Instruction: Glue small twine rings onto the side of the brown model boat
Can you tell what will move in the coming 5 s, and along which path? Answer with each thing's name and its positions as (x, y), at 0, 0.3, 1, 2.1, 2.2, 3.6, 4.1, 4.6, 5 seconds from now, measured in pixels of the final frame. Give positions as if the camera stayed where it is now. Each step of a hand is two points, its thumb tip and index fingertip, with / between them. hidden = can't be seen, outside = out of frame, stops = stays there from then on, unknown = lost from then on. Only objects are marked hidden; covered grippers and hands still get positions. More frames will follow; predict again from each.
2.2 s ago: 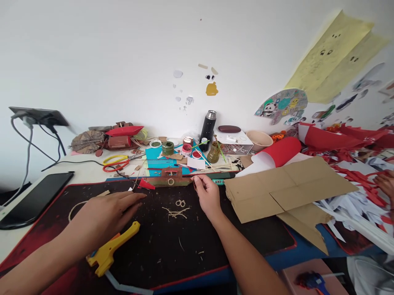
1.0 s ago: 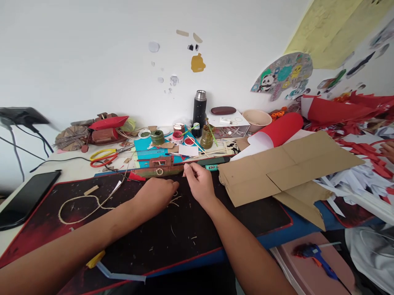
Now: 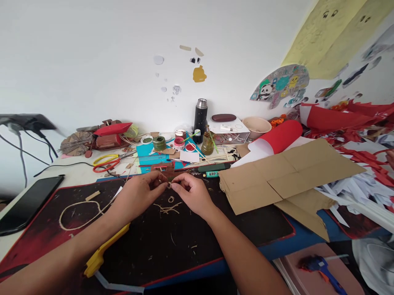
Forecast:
yellow hot glue gun: (100, 256) (100, 256) (100, 256) (100, 256) (100, 256) (89, 253) (101, 200) (123, 189) (122, 193)
small twine ring: (169, 185) (169, 185) (169, 186) (168, 193) (167, 192) hidden hidden (104, 245) (83, 218)
left hand: (167, 183)/(165, 186) (168, 184)/(165, 187) (170, 184)/(168, 189) (167, 192)/(164, 197) (166, 192)/(163, 197) unknown
right hand: (171, 184)/(172, 185) (170, 185)/(171, 186) (170, 186)/(171, 188) (169, 192)/(168, 194) (169, 191)/(167, 193) (104, 244)/(105, 236) (101, 212)/(108, 207) (98, 202)/(120, 209) (104, 204)/(118, 212)

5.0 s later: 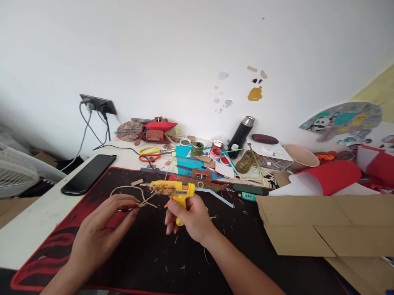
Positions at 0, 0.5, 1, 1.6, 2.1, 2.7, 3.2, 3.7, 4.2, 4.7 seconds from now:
yellow hot glue gun: (177, 192) (175, 187) (173, 188) (171, 195) stops
small twine ring: (141, 205) (136, 201) (138, 185) (144, 189) (146, 190) stops
left hand: (137, 209)/(138, 209) (126, 204)/(132, 206) (138, 183)/(131, 191) (142, 188)/(137, 194) stops
right hand: (168, 199)/(167, 208) (174, 192)/(162, 204) (168, 195)/(169, 212) (166, 202)/(170, 221) (166, 203)/(170, 218) (166, 203)/(172, 218) (166, 203)/(172, 219) (165, 203)/(170, 217) (166, 203)/(170, 216) (167, 202)/(176, 219)

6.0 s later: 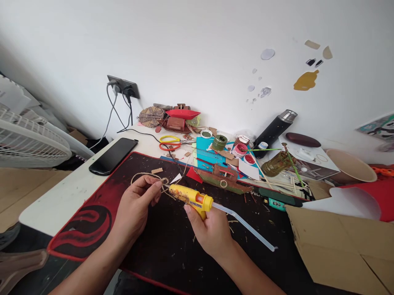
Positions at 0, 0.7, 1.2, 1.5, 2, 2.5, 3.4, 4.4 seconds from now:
yellow hot glue gun: (193, 198) (193, 199) (194, 198) (195, 198) (195, 197) (167, 215) hidden (158, 223)
small twine ring: (164, 183) (165, 183) (164, 182) (163, 183) (163, 184) (128, 183) (191, 208) (209, 218)
left hand: (163, 180)/(157, 185) (163, 180)/(157, 185) (163, 180)/(156, 186) (162, 181)/(155, 186) (161, 181)/(155, 188) (126, 184)/(120, 187) (178, 229)/(183, 222) (203, 241)/(201, 231)
right hand: (187, 204)/(186, 213) (187, 204)/(185, 213) (188, 205)/(188, 215) (188, 204)/(189, 217) (188, 204)/(191, 219) (169, 222)/(169, 214) (198, 206)/(198, 207) (208, 215)/(210, 216)

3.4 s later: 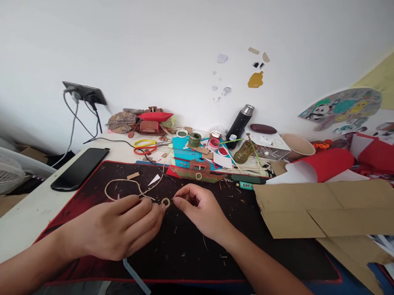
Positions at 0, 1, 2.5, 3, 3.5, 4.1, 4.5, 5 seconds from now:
small twine ring: (166, 202) (185, 208) (204, 179) (203, 178) stops
left hand: (153, 222)/(160, 216) (178, 228)/(179, 221) (197, 179)/(191, 158) (197, 178)/(191, 153) stops
right hand: (173, 199)/(174, 200) (184, 206)/(186, 206) (208, 179)/(207, 180) stops

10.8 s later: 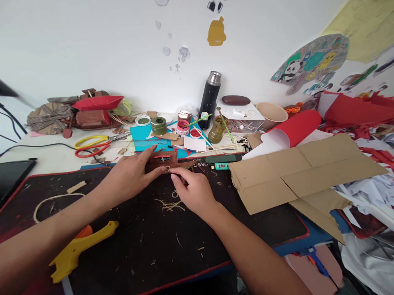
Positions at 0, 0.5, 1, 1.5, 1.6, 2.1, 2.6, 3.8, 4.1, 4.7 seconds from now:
left hand: (164, 165)/(156, 145) (164, 164)/(157, 146) (166, 167)/(156, 146) (165, 168)/(156, 146) (163, 169)/(155, 146) (150, 186)/(146, 186) (150, 183)/(147, 188) (98, 166)/(93, 172) (72, 158)/(73, 173) (157, 198)/(164, 193)
right hand: (173, 176)/(166, 171) (173, 176)/(167, 171) (174, 175)/(168, 171) (175, 175)/(168, 171) (175, 174)/(168, 170) (173, 179)/(173, 183) (172, 184)/(171, 186) (180, 182)/(183, 189) (181, 182)/(185, 192) (183, 180)/(182, 183)

